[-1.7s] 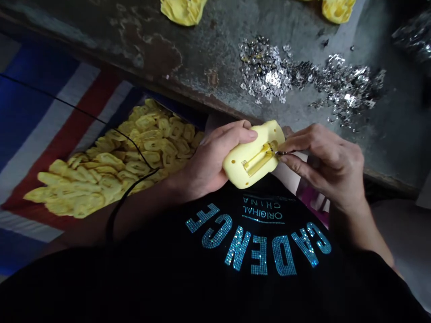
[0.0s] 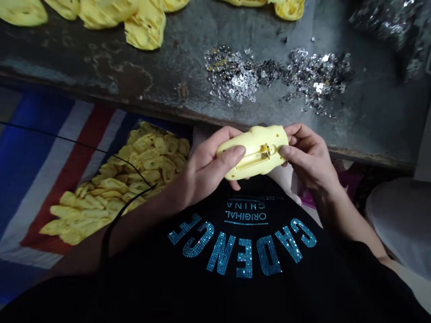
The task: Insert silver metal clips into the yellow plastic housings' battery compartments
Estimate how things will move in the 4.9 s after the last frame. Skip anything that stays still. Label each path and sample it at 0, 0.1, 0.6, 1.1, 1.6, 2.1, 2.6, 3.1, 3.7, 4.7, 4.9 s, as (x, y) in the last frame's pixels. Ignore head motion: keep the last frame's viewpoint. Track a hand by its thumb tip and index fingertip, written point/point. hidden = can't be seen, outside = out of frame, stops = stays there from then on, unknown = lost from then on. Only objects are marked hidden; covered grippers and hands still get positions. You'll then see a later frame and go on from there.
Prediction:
yellow plastic housing: (253, 153) (255, 148) (259, 149) (279, 163) (287, 178) (270, 155) (219, 154) (220, 150) (236, 149) (247, 149) (248, 150)
silver metal clip: hidden hidden hidden hidden hidden hidden hidden (269, 136) (265, 141) (244, 150) (244, 149)
left hand: (251, 143)/(249, 146) (256, 144)/(251, 147) (262, 148)/(255, 147) (279, 203)/(284, 162) (269, 225)/(294, 166) (242, 194)/(253, 127) (195, 143)/(199, 126) (207, 140)/(207, 122) (223, 142)/(223, 124) (237, 171)/(238, 133) (236, 168)/(237, 132)
right hand: (276, 154)/(282, 137) (277, 154)/(283, 138) (272, 157)/(275, 126) (269, 168)/(286, 124) (282, 181)/(311, 131) (262, 151)/(274, 105) (262, 109)/(256, 107) (271, 140)/(269, 137) (264, 144)/(266, 144) (238, 158)/(260, 142) (238, 153)/(261, 143)

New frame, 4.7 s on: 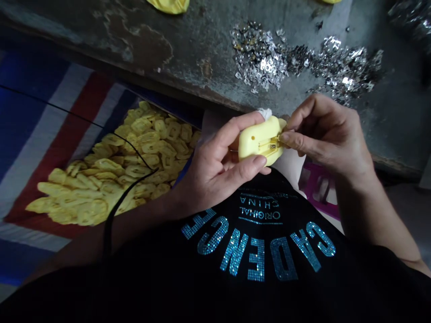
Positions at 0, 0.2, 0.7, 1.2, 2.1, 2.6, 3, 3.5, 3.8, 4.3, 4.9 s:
yellow plastic housing: (261, 141) (262, 141) (263, 138) (264, 137) (296, 165) (269, 146) (147, 133) hidden hidden hidden hidden
yellow plastic housing: outside outside outside outside outside outside outside outside outside (250, 51) (255, 133)
left hand: (272, 160)/(271, 120) (269, 157)/(270, 119) (267, 146)/(262, 112) (269, 157)/(268, 115) (290, 208)/(322, 143) (262, 184)/(269, 136) unknown
right hand: (275, 146)/(292, 133) (276, 142)/(293, 133) (286, 143)/(281, 138) (290, 147)/(277, 140) (312, 165)/(330, 132) (284, 136)/(300, 94) outside outside (285, 32)/(293, 17) (340, 97)/(338, 101) (320, 114)/(317, 116)

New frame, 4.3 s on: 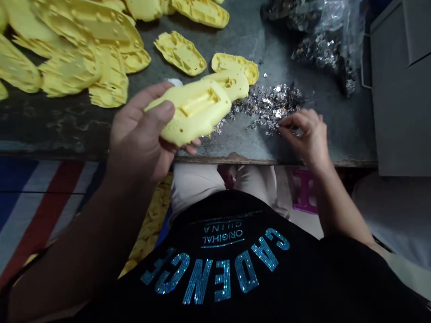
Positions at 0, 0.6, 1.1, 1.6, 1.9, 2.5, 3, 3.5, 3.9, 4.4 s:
yellow plastic housing: (192, 110) (216, 171) (218, 180) (218, 184) (222, 182) (225, 188) (231, 184) (245, 192) (263, 219) (261, 219)
silver metal clip: hidden (265, 137) (240, 160) (237, 166) hidden hidden hidden hidden hidden hidden
left hand: (186, 106)/(180, 88) (212, 168)/(210, 151) (215, 186)/(210, 162) (214, 187)/(211, 165) (215, 186)/(212, 164) (221, 192)/(216, 167) (231, 205)/(225, 170) (250, 227)/(255, 179) (253, 278)/(271, 189) (246, 279)/(265, 191)
right hand: (278, 124)/(278, 127) (267, 141)/(267, 142) (248, 167)/(239, 169) (246, 170)/(233, 171) (250, 168)/(239, 167) (256, 174)/(234, 172) (246, 177)/(245, 163) (255, 177)/(256, 169) (269, 196)/(270, 179) (270, 195)/(269, 177)

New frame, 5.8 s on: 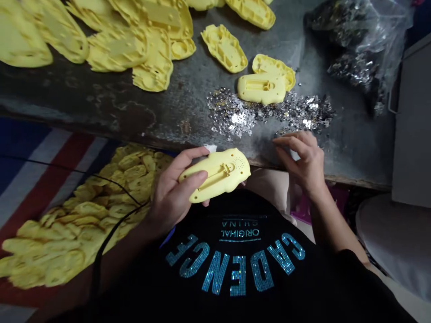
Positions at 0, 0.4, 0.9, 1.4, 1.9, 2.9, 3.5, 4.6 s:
yellow plastic housing: (215, 175) (212, 175) (212, 176) (217, 179) (231, 178) (243, 189) stops
silver metal clip: hidden hidden hidden (260, 165) (258, 177) (258, 184) (258, 184) (255, 182)
left hand: (211, 170)/(210, 151) (205, 171)/(206, 153) (207, 172)/(207, 154) (213, 175)/(213, 157) (226, 178)/(226, 152) (236, 190)/(242, 161) (239, 193)/(245, 162) (238, 187)/(246, 161)
right hand: (272, 148)/(267, 147) (254, 139)/(254, 142) (251, 138)/(250, 141) (265, 163)/(264, 166) (261, 175)/(264, 176) (259, 185)/(265, 187) (254, 182)/(264, 185) (256, 184)/(261, 186)

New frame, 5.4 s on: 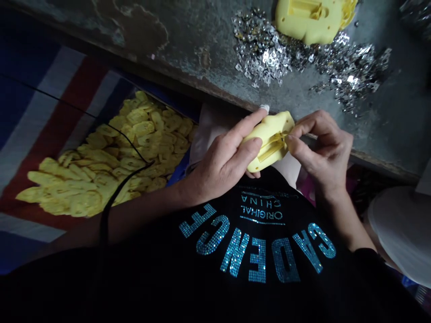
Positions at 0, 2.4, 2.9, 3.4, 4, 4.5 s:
yellow plastic housing: (269, 141) (255, 128) (257, 126) (260, 128) (240, 135) (210, 104)
left hand: (266, 137)/(272, 111) (265, 201)/(261, 115) (261, 204)/(259, 121) (263, 198)/(259, 123) (245, 144)/(245, 93) (193, 92)/(199, 63)

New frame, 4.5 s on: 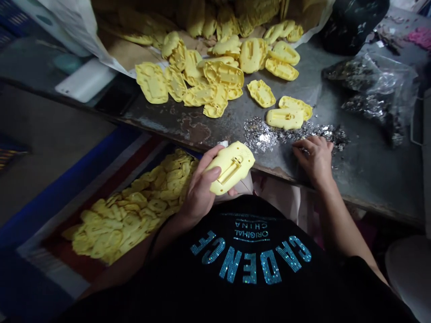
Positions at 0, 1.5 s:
right hand: (295, 146)/(293, 147) (288, 152)/(285, 152)

